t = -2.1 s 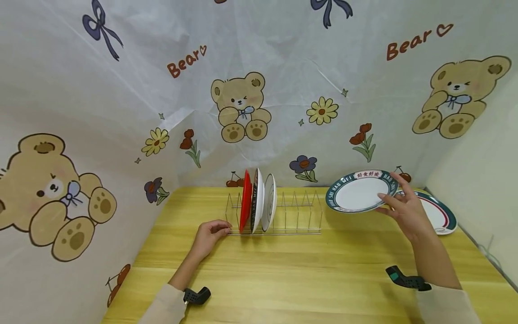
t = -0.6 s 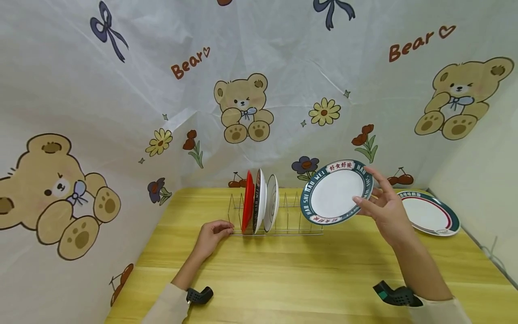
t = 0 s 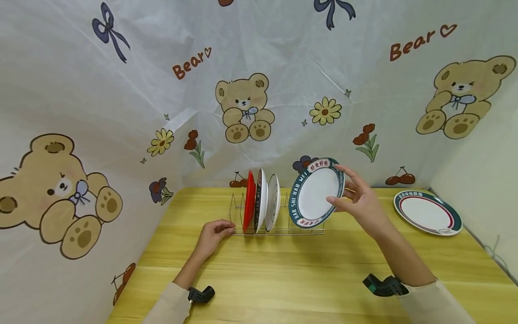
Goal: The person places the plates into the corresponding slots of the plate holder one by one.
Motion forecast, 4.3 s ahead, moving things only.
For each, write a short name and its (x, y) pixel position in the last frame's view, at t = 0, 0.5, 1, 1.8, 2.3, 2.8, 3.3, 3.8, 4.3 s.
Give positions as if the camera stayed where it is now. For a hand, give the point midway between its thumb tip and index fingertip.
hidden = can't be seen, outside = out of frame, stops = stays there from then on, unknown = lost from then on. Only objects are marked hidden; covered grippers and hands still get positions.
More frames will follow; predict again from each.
white plate with green lettered rim: (316, 193) (303, 188) (294, 190) (286, 193) (285, 200) stops
right hand: (336, 181) (317, 180) (304, 182) (289, 183) (287, 188) (295, 187) (337, 176) (383, 170) (429, 174)

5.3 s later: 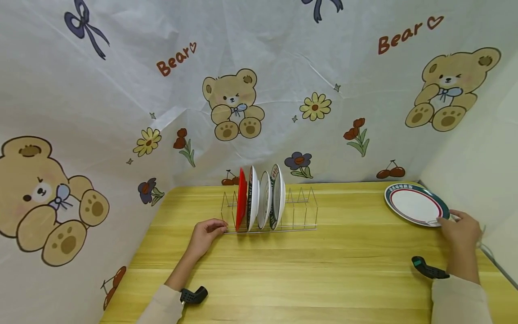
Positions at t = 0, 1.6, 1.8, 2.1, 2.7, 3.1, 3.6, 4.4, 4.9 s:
white plate with green rim and red ring: (417, 204) (409, 205) (407, 204) (403, 202) (397, 187) (392, 182) (381, 178) (349, 180) (329, 184)
right hand: (453, 215) (437, 203) (436, 199) (432, 193) (431, 179) (425, 171) (412, 167) (375, 171) (352, 173)

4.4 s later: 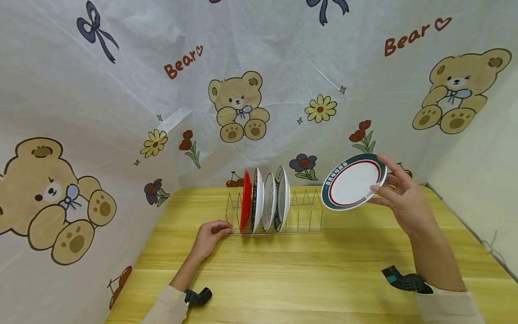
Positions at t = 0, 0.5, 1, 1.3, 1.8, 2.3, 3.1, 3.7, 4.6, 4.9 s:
white plate with green rim and red ring: (355, 182) (334, 186) (318, 186) (310, 188) (300, 196) (297, 198) stops
left hand: (234, 229) (234, 230) (234, 230) (234, 230) (234, 230) (234, 229) (234, 230) (232, 222) (231, 230) (218, 206)
right hand: (381, 173) (358, 176) (334, 175) (322, 179) (307, 187) (304, 183) (301, 183) (322, 198) (325, 198) (324, 194)

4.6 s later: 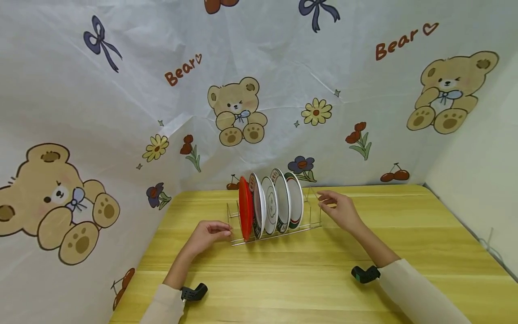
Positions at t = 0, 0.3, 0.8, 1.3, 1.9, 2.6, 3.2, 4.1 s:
white plate with green rim and red ring: (294, 201) (293, 200) (294, 200) (293, 197) (289, 196) (288, 196) (282, 193) hidden
wire plate rack: (274, 221) (275, 221) (274, 221) (272, 226) (273, 230) (273, 231) (277, 233) hidden
left hand: (231, 231) (218, 207) (232, 206) (234, 223) (231, 218) (243, 199) (249, 210) unknown
right hand: (322, 198) (320, 194) (304, 202) (308, 196) (320, 188) (309, 216) (316, 206) unknown

